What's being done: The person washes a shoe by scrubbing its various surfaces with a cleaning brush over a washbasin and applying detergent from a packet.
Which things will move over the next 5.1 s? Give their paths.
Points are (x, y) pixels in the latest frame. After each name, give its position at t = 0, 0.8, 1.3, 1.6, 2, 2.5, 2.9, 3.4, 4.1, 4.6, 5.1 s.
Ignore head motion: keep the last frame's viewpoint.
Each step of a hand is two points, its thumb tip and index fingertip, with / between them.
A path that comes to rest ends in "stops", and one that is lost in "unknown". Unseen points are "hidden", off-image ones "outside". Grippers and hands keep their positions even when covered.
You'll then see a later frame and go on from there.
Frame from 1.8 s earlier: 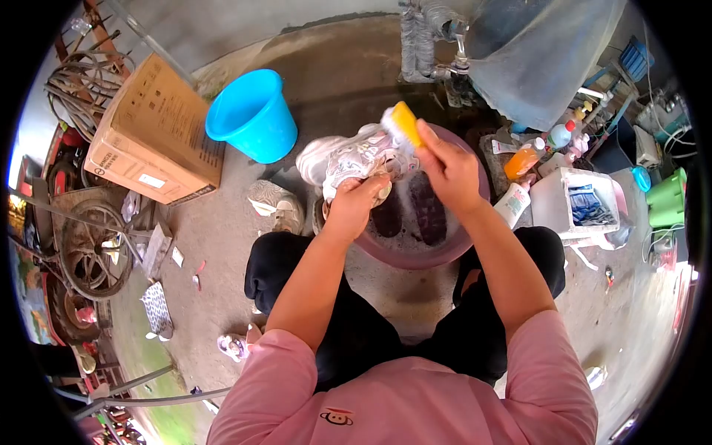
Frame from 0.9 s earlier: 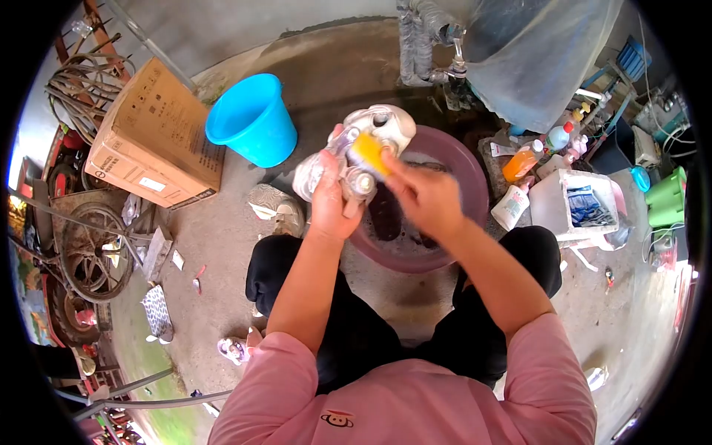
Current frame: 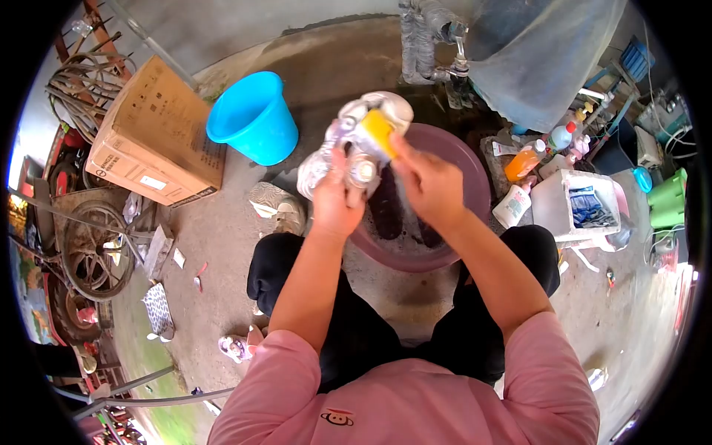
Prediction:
white and pink child's sneaker: (352, 145) (379, 156) (362, 130) (369, 142) (365, 137) (359, 126) (368, 128) (361, 129) (360, 133) (342, 128) (364, 143)
yellow scrub brush: (378, 133) (392, 121) (369, 158) (397, 116) (396, 118) (381, 137) (393, 121) (376, 153) (390, 120) (371, 150) (385, 131)
left hand: (329, 150)/(347, 135) (356, 157)/(372, 152) (332, 144)/(357, 131) (347, 150)/(368, 141) (356, 150)/(361, 139) (360, 147)/(361, 132) (366, 149)/(364, 131) (327, 139)/(345, 120) (375, 142)/(372, 132) (338, 124)/(352, 118) (367, 145)/(374, 140)
right hand: (397, 164)/(394, 135) (410, 153)/(406, 128) (386, 193)/(379, 166) (404, 152)/(403, 126) (400, 154)/(403, 129) (392, 174)/(393, 147) (402, 159)/(406, 133) (396, 187)/(395, 155) (396, 155)/(402, 127) (381, 186)/(382, 157) (392, 170)/(397, 140)

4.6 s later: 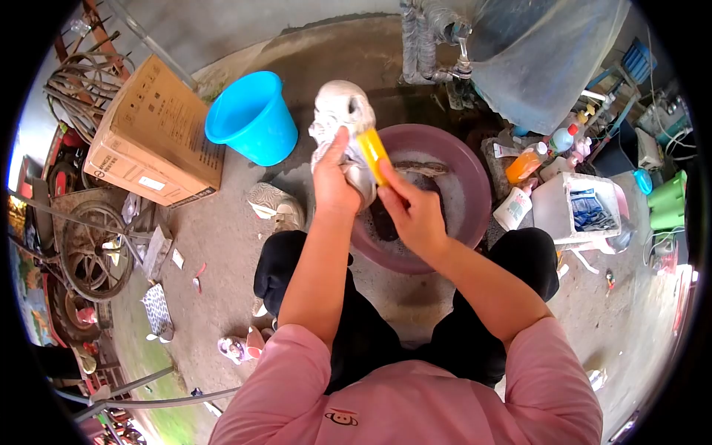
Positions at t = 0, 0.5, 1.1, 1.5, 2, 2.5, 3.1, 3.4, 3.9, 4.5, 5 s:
white and pink child's sneaker: (343, 131) (366, 147) (356, 161) (336, 176) (344, 192) (365, 237) (345, 233) (352, 234) (353, 235) (353, 240) (346, 236)
yellow scrub brush: (373, 155) (387, 135) (381, 184) (361, 195) (371, 182) (384, 200) (367, 243) (376, 216) (387, 227) (398, 193) (390, 233)
left hand: (338, 127)/(353, 121) (368, 149)/(375, 143) (358, 168)/(370, 160) (335, 173)/(352, 162) (351, 195)/(362, 185) (371, 243)/(380, 233) (346, 236)/(356, 223) (363, 238)/(368, 225) (393, 249)/(391, 230) (396, 248)/(390, 228) (383, 245)/(377, 224)
right hand: (383, 191)/(384, 162) (394, 176)/(399, 144) (385, 213)/(392, 185) (365, 219)/(369, 189) (376, 221)/(382, 191) (389, 231)/(395, 208) (370, 278)/(372, 251) (377, 254)/(383, 225) (388, 261)/(395, 229) (401, 230)/(411, 198) (395, 266)/(400, 236)

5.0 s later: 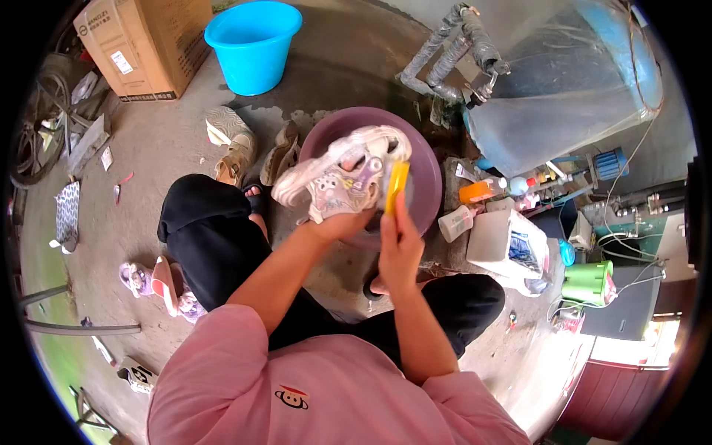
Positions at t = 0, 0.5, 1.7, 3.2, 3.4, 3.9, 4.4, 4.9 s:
white and pink child's sneaker: (343, 175) (345, 172) (366, 159) (427, 186) (403, 190) (379, 179) stops
yellow scrub brush: (395, 185) (390, 185) (378, 191) (439, 223) (433, 219) (463, 172) (440, 150) (451, 135)
left hand: (374, 196)/(380, 174) (375, 201)/(377, 178) (356, 166)/(374, 155) (375, 199)/(375, 193) (388, 214)/(393, 211) (375, 200)/(377, 190) (375, 206)/(376, 192) (374, 195)/(375, 181)
right hand: (389, 216)/(402, 192) (383, 220)/(395, 197) (371, 221)/(382, 199) (430, 215)/(418, 201) (391, 234)/(397, 215) (454, 189)/(478, 168) (431, 175)/(443, 152) (444, 161)/(458, 140)

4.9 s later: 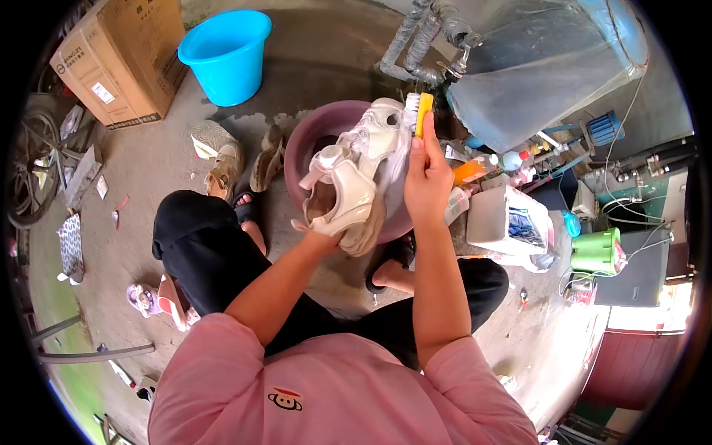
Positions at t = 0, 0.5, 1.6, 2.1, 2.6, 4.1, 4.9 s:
white and pink child's sneaker: (356, 175) (351, 165) (340, 156) (340, 156) (341, 157) (356, 165) (362, 167)
yellow scrub brush: (421, 116) (416, 116) (389, 153) (391, 152) (398, 134) (420, 123) (424, 129)
left hand: (353, 188)/(354, 174) (326, 173)/(343, 158) (308, 176)/(327, 152) (302, 172)/(324, 147) (309, 168)/(327, 150) (343, 183)/(341, 152) (350, 181)/(350, 155)
right hand: (416, 143)/(429, 119) (411, 148)/(424, 121) (386, 184)/(396, 154) (386, 184)/(398, 153) (394, 171)/(405, 139) (413, 157)/(425, 131) (422, 155)/(436, 130)

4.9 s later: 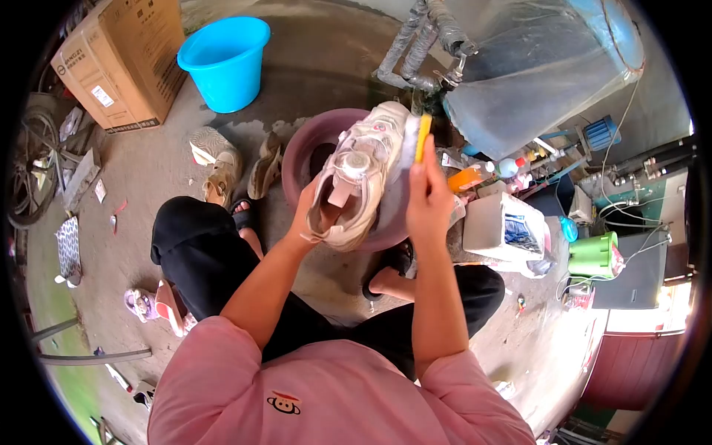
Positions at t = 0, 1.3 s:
white and pink child's sneaker: (358, 176) (333, 161)
yellow scrub brush: (419, 138) (367, 198)
left hand: (347, 189)/(347, 164) (332, 176)/(329, 159)
right hand: (417, 165)/(431, 139) (366, 227)/(375, 202)

